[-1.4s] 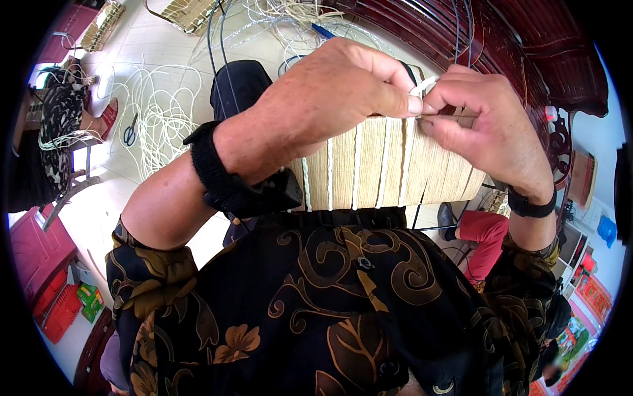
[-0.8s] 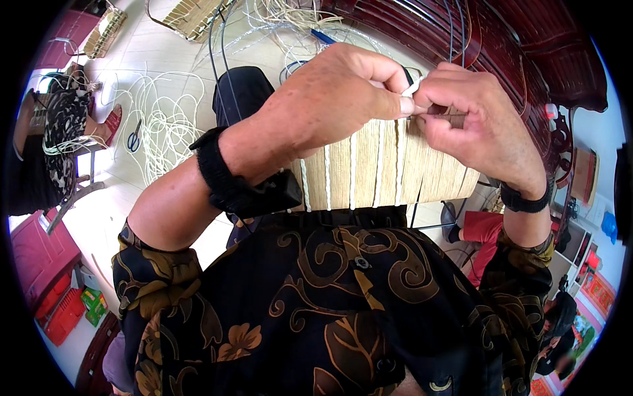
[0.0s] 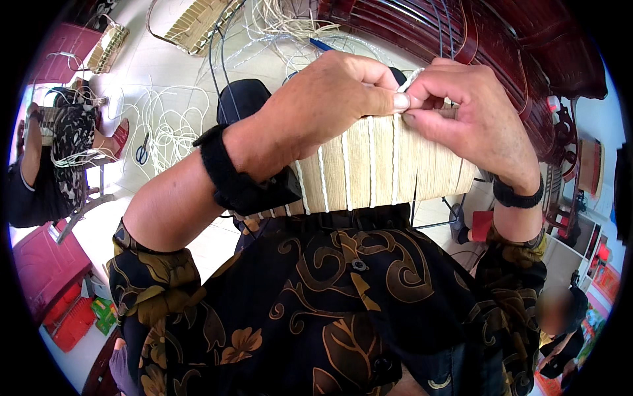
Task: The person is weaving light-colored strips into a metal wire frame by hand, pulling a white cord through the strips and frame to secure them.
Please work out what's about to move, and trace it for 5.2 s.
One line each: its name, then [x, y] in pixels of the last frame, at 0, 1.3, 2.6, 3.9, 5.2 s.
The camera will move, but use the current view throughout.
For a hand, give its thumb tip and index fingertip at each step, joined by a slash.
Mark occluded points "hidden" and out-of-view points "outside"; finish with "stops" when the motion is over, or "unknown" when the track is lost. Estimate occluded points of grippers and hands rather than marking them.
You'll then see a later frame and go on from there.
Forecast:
wire basket frame with woven strips: [361, 163] [368, 157] [371, 153] [356, 144] [351, 131]
white cord: [408, 81] [395, 105] hidden [393, 189] [394, 193]
left hand: [399, 104]/[393, 113] [386, 110]/[384, 108] [396, 108]/[394, 115] [371, 94]/[368, 103] [384, 189]/[394, 182]
right hand: [417, 114]/[419, 107] [407, 96]/[416, 95] [418, 214]/[419, 186] [391, 186]/[385, 183] [389, 202]/[378, 185]

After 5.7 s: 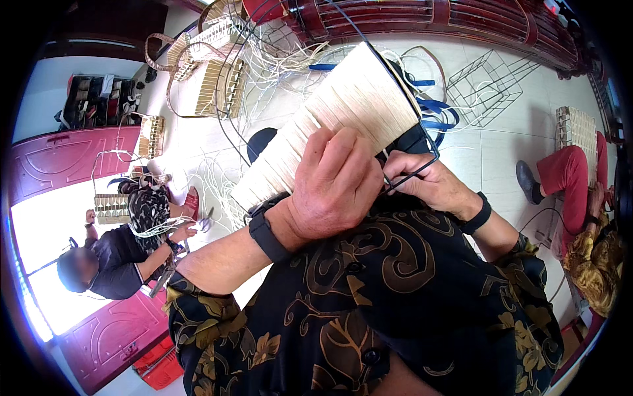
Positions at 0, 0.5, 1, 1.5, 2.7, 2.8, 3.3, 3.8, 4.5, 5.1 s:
wire basket frame with woven strips: [321, 134] [315, 138] [304, 141] [301, 154] [307, 159] [306, 157] [305, 155] [304, 157] [318, 155] [317, 152]
white cord: [387, 179] [394, 189] [400, 166] [374, 159] [349, 158] [348, 156] [345, 152] [346, 150] [354, 111] [336, 91]
left hand: [359, 183]/[368, 159] [366, 185]/[373, 167] [368, 159]/[372, 151] [366, 170]/[324, 79] [322, 133]/[325, 129] [323, 133]/[324, 129] [319, 126]/[322, 122] [323, 118]/[324, 113] [330, 90]/[326, 92] [329, 79]/[330, 88]
right hand: [393, 185]/[379, 180] [405, 196]/[392, 188] [390, 191]/[400, 168] [379, 151]/[392, 161] [345, 103]/[336, 85] [343, 101]/[334, 85] [343, 94]/[335, 83] [342, 88]/[342, 79] [338, 75]/[341, 75] [342, 79]/[337, 73]

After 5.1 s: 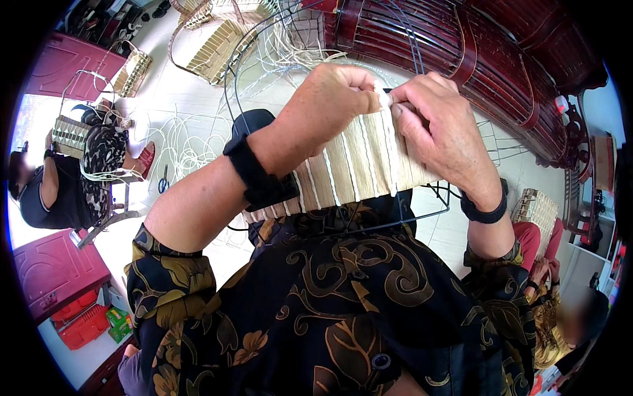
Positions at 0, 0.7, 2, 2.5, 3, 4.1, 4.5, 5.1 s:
white cord: [387, 114] [369, 113] [385, 143] [524, 208] [513, 163] [510, 192] [464, 172] [547, 170]
left hand: [387, 102]/[381, 108] [383, 94]/[384, 101] [365, 101]/[375, 104] [375, 106]/[375, 114] [371, 102]/[372, 111] [367, 100]/[370, 107] [365, 99]/[369, 105] [370, 101]/[371, 108]
right hand: [404, 109]/[399, 101] [455, 148]/[448, 147] [393, 173]/[404, 170] unknown

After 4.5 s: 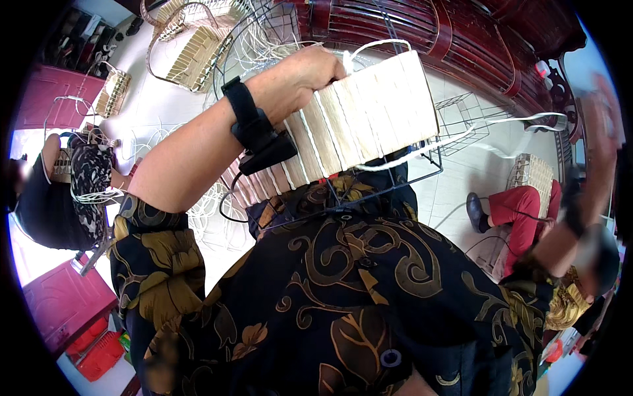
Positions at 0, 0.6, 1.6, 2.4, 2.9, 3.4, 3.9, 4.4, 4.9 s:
white cord: [460, 134] [543, 119] [362, 129] [362, 130] [363, 128] [367, 140] [350, 130] [360, 133] [363, 133]
left hand: [349, 72]/[353, 78] [354, 74]/[356, 81] [354, 90]/[351, 99] [353, 107]/[350, 117] [318, 47]/[316, 47] [354, 90]/[363, 71] [331, 115]/[324, 80] [357, 88]/[353, 75] [360, 83]/[361, 81]

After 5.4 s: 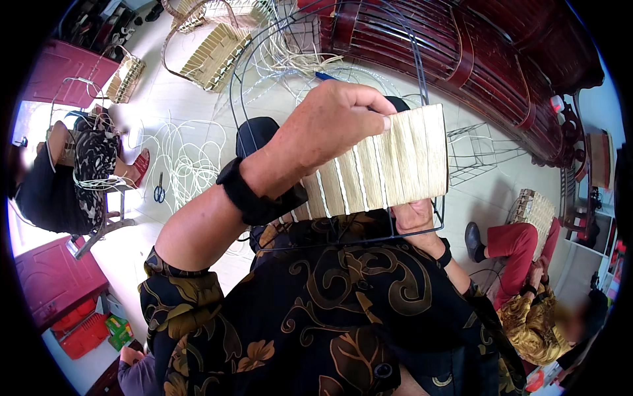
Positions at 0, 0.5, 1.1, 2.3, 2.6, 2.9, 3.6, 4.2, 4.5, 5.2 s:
wire basket frame with woven strips: [351, 170] [354, 172] [353, 168] [344, 165] [342, 162] [335, 171] [320, 177] stops
white cord: [381, 173] [379, 179] [374, 179] [407, 238] [417, 237] hidden hidden hidden hidden hidden
left hand: [385, 124]/[388, 125] [381, 123]/[380, 130] [381, 120]/[386, 122] [387, 223]/[399, 215] [388, 218]/[401, 211] [389, 218]/[399, 211] [407, 225]/[405, 215] [398, 229]/[401, 216] stops
right hand: [389, 189]/[378, 193] [389, 202]/[379, 196] [383, 198]/[377, 182] [399, 238]/[386, 230] [421, 252]/[408, 223] [482, 201]/[478, 191] [400, 118]/[399, 105] [404, 119]/[406, 111] [402, 120]/[399, 109] [408, 124]/[400, 112]

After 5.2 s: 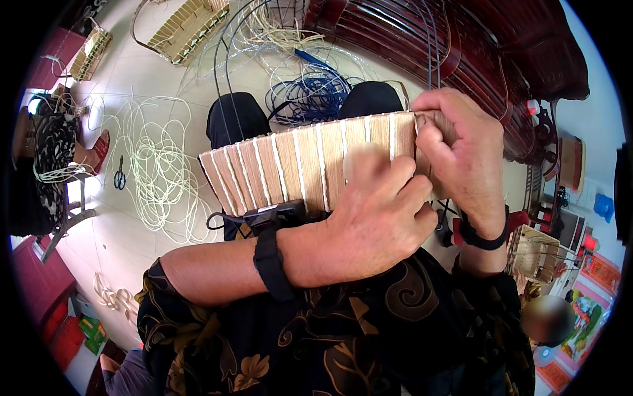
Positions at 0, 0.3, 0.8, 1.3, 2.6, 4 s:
wire basket frame with woven strips: [324, 166] [322, 166] [321, 167] [336, 161] [343, 176] [348, 160]
white cord: hidden hidden hidden [428, 210] [403, 141] [511, 152]
left hand: [405, 228]/[409, 218] [407, 227]/[408, 217] [406, 224]/[412, 214] [406, 200]/[417, 194] [395, 117]/[396, 112] [400, 100]/[393, 111]
right hand: [428, 121]/[423, 107] [425, 120]/[421, 108] [424, 118]/[424, 110] [430, 211]/[447, 200] [412, 130]/[421, 124] unknown

